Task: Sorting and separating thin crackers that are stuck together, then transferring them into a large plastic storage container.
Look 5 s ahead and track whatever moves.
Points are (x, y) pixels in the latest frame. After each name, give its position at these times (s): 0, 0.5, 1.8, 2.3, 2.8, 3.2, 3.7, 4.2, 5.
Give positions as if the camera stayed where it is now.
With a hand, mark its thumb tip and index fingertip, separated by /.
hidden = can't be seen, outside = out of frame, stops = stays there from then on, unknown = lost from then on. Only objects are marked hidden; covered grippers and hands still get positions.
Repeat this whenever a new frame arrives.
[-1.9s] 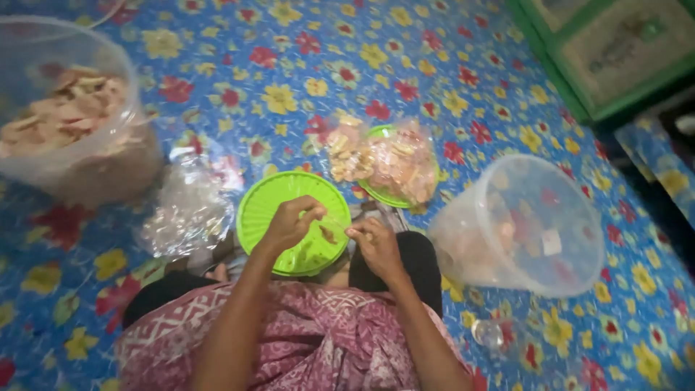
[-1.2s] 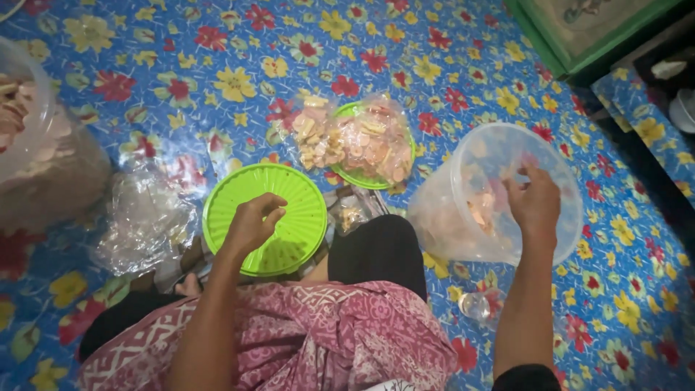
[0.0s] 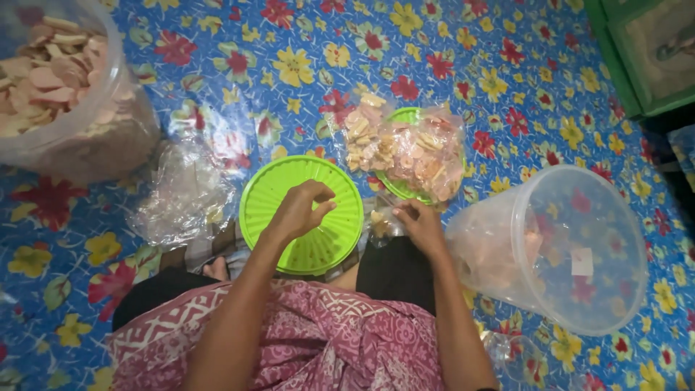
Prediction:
small clear cracker packet: (384, 216) (338, 217) (327, 215) (332, 212) (355, 206) (596, 225) hidden hidden hidden
left hand: (330, 207)/(333, 196) (336, 207)/(335, 202) (333, 204)/(325, 203) (326, 192)/(318, 196) (302, 178)/(305, 170) (304, 192)/(304, 182) (307, 200)/(308, 190) (312, 202)/(314, 193) (313, 199)/(315, 190)
right hand: (395, 215)/(398, 208) (354, 215)/(353, 209) (333, 215)/(334, 212) (348, 215)/(349, 215) (387, 215)/(386, 212) (634, 252)/(644, 253) (466, 233)/(463, 225) (414, 217)/(419, 209) (411, 214)/(413, 210)

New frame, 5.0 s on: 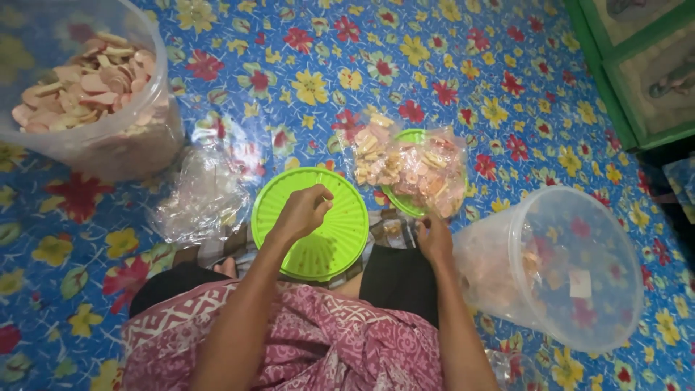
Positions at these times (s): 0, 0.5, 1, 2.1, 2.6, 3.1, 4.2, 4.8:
small clear cracker packet: (396, 230) (341, 248) (351, 244) (359, 232) (359, 238) (412, 240) hidden hidden
left hand: (328, 207)/(331, 199) (352, 232)/(352, 217) (353, 233)/(350, 229) (354, 225)/(350, 225) (351, 223)/(346, 221) (343, 211)/(345, 206) (341, 221)/(344, 210) (343, 215)/(346, 207)
right hand: (420, 227)/(421, 223) (360, 235)/(361, 230) (357, 239)/(357, 236) (360, 235)/(363, 233) (363, 236)/(366, 235) (423, 239)/(424, 239) (451, 218)/(455, 205) (456, 169)/(463, 164)

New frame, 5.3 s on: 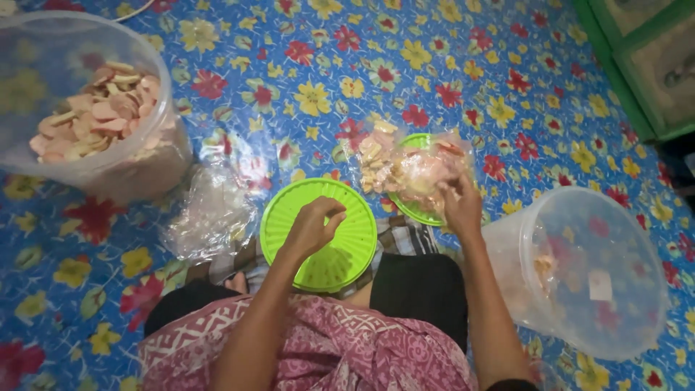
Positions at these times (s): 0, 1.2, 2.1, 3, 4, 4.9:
small clear cracker packet: (427, 177) (347, 237) (350, 229) (573, 229) hidden hidden
right hand: (437, 184)/(442, 180) (362, 235)/(365, 235) (361, 231)/(363, 230) (604, 243)/(610, 244) (427, 199)/(428, 189) (415, 185)/(416, 181)

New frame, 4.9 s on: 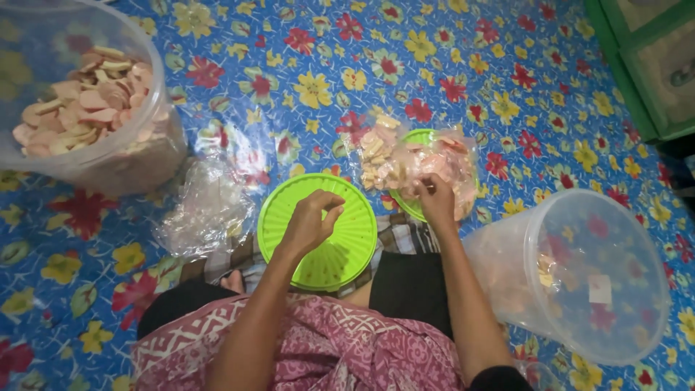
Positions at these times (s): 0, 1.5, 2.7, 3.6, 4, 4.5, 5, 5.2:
small clear cracker packet: (415, 182) (354, 242) (358, 234) (574, 267) hidden hidden hidden hidden
left hand: (340, 211)/(343, 203) (352, 230)/(347, 229) (352, 211)/(353, 213) (346, 224)/(347, 215) (343, 222)/(344, 214) (342, 216)/(346, 209) stops
right hand: (417, 185)/(418, 181) (364, 248)/(368, 248) (375, 239)/(377, 239) (578, 265)/(592, 247) (486, 226)/(486, 218) (421, 190)/(432, 179) (412, 177)/(422, 162) (411, 176)/(421, 163)

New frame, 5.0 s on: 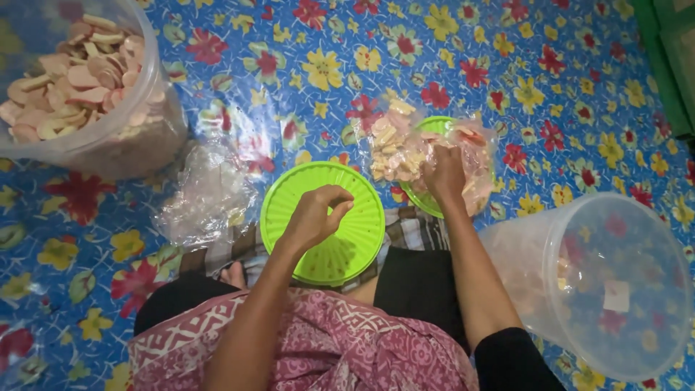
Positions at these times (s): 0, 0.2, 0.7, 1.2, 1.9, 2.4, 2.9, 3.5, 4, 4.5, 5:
small clear cracker packet: (421, 161) (420, 161) (412, 169) (381, 215) (352, 240) (360, 231) (361, 225) (413, 229) (636, 262) hidden hidden
left hand: (349, 206)/(352, 201) (349, 208)/(351, 202) (346, 207)/(350, 201) (363, 217)/(360, 195) (359, 224)/(357, 225) (359, 220)/(355, 219) (361, 208)/(358, 210) (351, 201)/(352, 192) (346, 214)/(349, 203) (350, 217)/(354, 207) (353, 214)/(358, 208)
right hand: (423, 167)/(436, 151) (423, 165)/(434, 152) (425, 170)/(427, 164) (398, 215)/(399, 213) (364, 238)/(366, 236) (364, 236)/(366, 231) (370, 226)/(372, 226) (432, 246)/(431, 245) (649, 281)/(668, 265) (533, 230)/(536, 219) (480, 179)/(488, 166)

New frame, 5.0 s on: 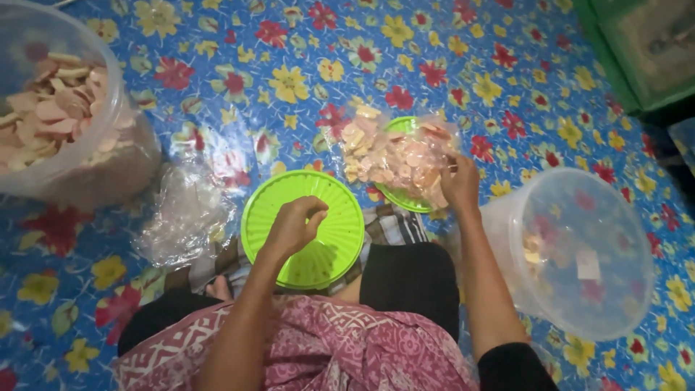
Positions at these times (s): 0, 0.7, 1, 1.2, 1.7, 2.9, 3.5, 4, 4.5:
small clear cracker packet: hidden (430, 168) (420, 178) (375, 207) (335, 230) (333, 232) (334, 229) (335, 238) (353, 243)
left hand: (322, 214)/(327, 208) (324, 215)/(327, 211) (323, 214)/(325, 206) (340, 228)/(331, 195) (331, 219)/(328, 212) (333, 217)/(331, 218) (332, 218)/(329, 218) (328, 220)/(322, 221) (325, 214)/(330, 221)
right hand: (443, 169)/(448, 156) (443, 165)/(442, 160) (423, 185)/(422, 181) (376, 214)/(376, 212) (356, 233)/(365, 213) (343, 234)/(345, 233) (337, 237)/(339, 227) (346, 242)/(347, 241) (372, 247)/(371, 247)

